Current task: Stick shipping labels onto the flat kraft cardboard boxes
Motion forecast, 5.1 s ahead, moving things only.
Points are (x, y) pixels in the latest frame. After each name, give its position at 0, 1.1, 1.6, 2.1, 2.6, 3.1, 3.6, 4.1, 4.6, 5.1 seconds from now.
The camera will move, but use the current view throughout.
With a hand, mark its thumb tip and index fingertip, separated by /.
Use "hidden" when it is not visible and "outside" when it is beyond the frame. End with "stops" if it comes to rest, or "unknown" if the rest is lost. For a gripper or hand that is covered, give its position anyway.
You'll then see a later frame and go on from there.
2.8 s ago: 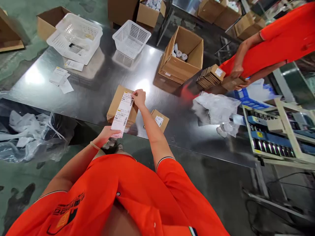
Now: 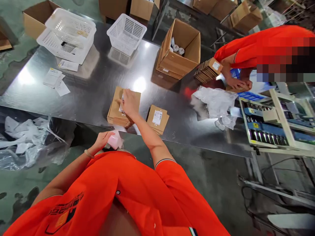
strip of shipping labels: (115, 140) (108, 135) (114, 133) (119, 125) (111, 129) (115, 133) (109, 132) (114, 132) (116, 129) (114, 128)
flat kraft box: hidden (123, 106) (123, 106) (123, 106) (125, 105) (159, 115) (158, 118) stops
white shipping label: (124, 102) (156, 118) (156, 118) (156, 118) (156, 118) hidden hidden hidden hidden hidden
white shipping label: hidden hidden (112, 129) (125, 104) (124, 104) (159, 114) (157, 118) stops
white shipping label: hidden hidden hidden hidden hidden hidden hidden (112, 128) (124, 104) (126, 105)
left hand: (114, 132)/(114, 137) (99, 122)/(98, 122) (118, 132)/(115, 126) (123, 133)/(121, 131) (112, 123)/(110, 116) (120, 132)/(118, 127) (102, 123)/(104, 121) (120, 132)/(116, 126) (117, 134)/(115, 135) (115, 121)/(115, 114)
right hand: (117, 100)/(122, 91) (109, 139)/(111, 137) (115, 129)/(115, 129) (132, 96)/(130, 95) (120, 100)/(127, 94) (161, 117)/(164, 116) (111, 131)/(113, 128) (118, 128)/(116, 129) (130, 97)/(131, 93) (136, 103)/(142, 100)

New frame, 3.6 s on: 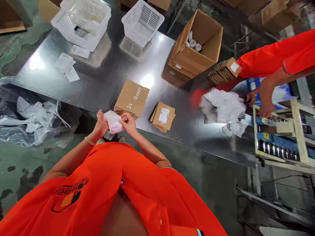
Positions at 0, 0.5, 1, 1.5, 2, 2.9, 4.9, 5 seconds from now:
strip of shipping labels: (114, 123) (119, 123) (122, 120) (119, 119) (120, 124) (114, 122) (115, 126) (115, 127)
flat kraft box: (132, 98) (132, 98) (132, 98) (134, 98) (143, 104) (162, 115) hidden hidden
white shipping label: hidden (119, 118) (132, 97) (134, 97) (144, 103) (162, 114) hidden hidden
white shipping label: hidden hidden hidden hidden hidden (113, 117) (163, 115) (163, 115)
left hand: (109, 112)/(110, 111) (125, 123)/(121, 118) (122, 125)/(120, 126) (121, 113)/(122, 106) (121, 126)/(121, 117) (118, 122)/(116, 116) unknown
right hand: (117, 122)/(119, 119) (124, 120)/(121, 121) (139, 90)/(140, 86) (144, 97)/(150, 95) unknown

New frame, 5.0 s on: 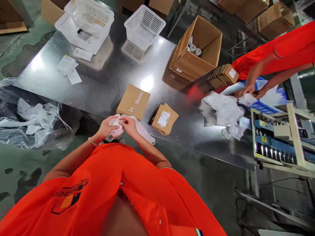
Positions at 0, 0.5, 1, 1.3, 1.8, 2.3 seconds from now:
strip of shipping labels: (117, 129) (124, 122) (121, 128) (123, 121) (125, 128) (119, 128)
flat kraft box: (134, 102) (134, 102) (134, 102) (135, 101) (168, 115) (167, 118)
white shipping label: (115, 121) (126, 118) (134, 101) (134, 101) (168, 114) (167, 118)
left hand: (120, 126)/(117, 116) (127, 129)/(126, 124) (117, 124)/(118, 128) (120, 114)/(120, 106) (125, 128)/(124, 122) (114, 117)/(116, 120)
right hand: (118, 122)/(119, 120) (132, 113)/(132, 114) (134, 95)/(139, 88) (137, 97)/(143, 92) (169, 119)/(172, 118) (121, 127)/(122, 123)

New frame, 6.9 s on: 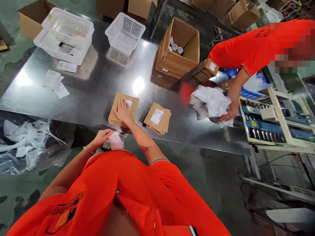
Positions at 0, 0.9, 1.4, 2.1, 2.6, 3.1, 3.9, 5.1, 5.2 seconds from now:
strip of shipping labels: (116, 140) (115, 135) (113, 138) (120, 127) hidden hidden (114, 135) hidden hidden
flat kraft box: hidden (124, 109) (124, 109) (124, 109) (124, 109) (138, 110) (161, 117) stops
white shipping label: (127, 106) (158, 117) (158, 117) (158, 117) (158, 117) (158, 117) hidden hidden hidden
white shipping label: hidden hidden (112, 134) (125, 109) (126, 106) (138, 110) (161, 117) stops
white shipping label: hidden hidden hidden hidden hidden hidden (113, 130) (126, 107) (127, 107)
left hand: (114, 130)/(113, 132) (113, 127)/(113, 127) (115, 137)/(113, 129) (123, 136)/(121, 133) unknown
right hand: (116, 107)/(121, 99) (124, 138)/(125, 133) (113, 132)/(115, 131) (131, 103)/(130, 104) (111, 108)/(118, 99) (147, 113)/(148, 112) (115, 133)/(115, 129) (114, 108)/(119, 99) (116, 107)/(121, 100)

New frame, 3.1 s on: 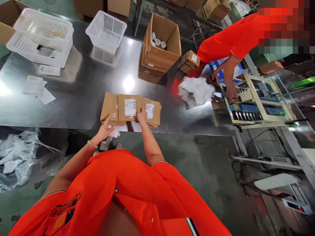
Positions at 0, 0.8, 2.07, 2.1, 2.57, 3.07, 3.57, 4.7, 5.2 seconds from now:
strip of shipping labels: hidden (108, 135) hidden hidden (112, 132) (111, 129) (112, 132) (116, 126) (110, 131)
flat kraft box: (129, 108) (152, 111) (152, 111) (152, 111) (152, 111) (152, 111) hidden hidden hidden
flat kraft box: (111, 107) (111, 107) (111, 107) (111, 107) (121, 107) (124, 103) (154, 110) stops
white shipping label: (130, 107) (152, 111) (152, 111) (152, 111) (152, 111) (152, 111) hidden hidden hidden
white shipping label: hidden (107, 130) (118, 105) (118, 105) (122, 107) (124, 103) (153, 110) stops
right hand: (139, 109)/(140, 108) (109, 133)/(109, 128) (105, 108)/(109, 99) (107, 107)/(111, 99) (129, 111)/(130, 110) (133, 108)/(133, 106) (120, 137)/(121, 134) (121, 100)/(120, 99) (115, 105)/(118, 99)

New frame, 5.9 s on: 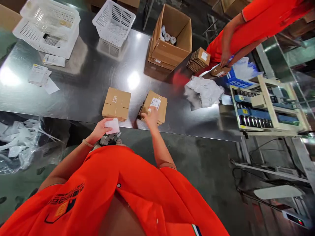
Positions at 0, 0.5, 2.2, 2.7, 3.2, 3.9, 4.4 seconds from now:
strip of shipping labels: (112, 126) (107, 130) (109, 125) (113, 124) (107, 128) (114, 120) (107, 132)
flat kraft box: (117, 104) (117, 104) (117, 102) (156, 102) (158, 105) stops
white shipping label: hidden (103, 123) (118, 101) (157, 100) (158, 105) stops
white shipping label: hidden hidden hidden hidden hidden (115, 115) (115, 103)
left hand: (114, 128)/(112, 120) (105, 124)/(104, 119) (110, 116)/(108, 108) (116, 123)/(116, 119) unknown
right hand: (141, 114)/(143, 112) (108, 125)/(109, 122) (128, 105)/(129, 105) (160, 109)/(160, 107) (108, 126)/(111, 123) (120, 107)/(119, 109) (112, 100)/(116, 91)

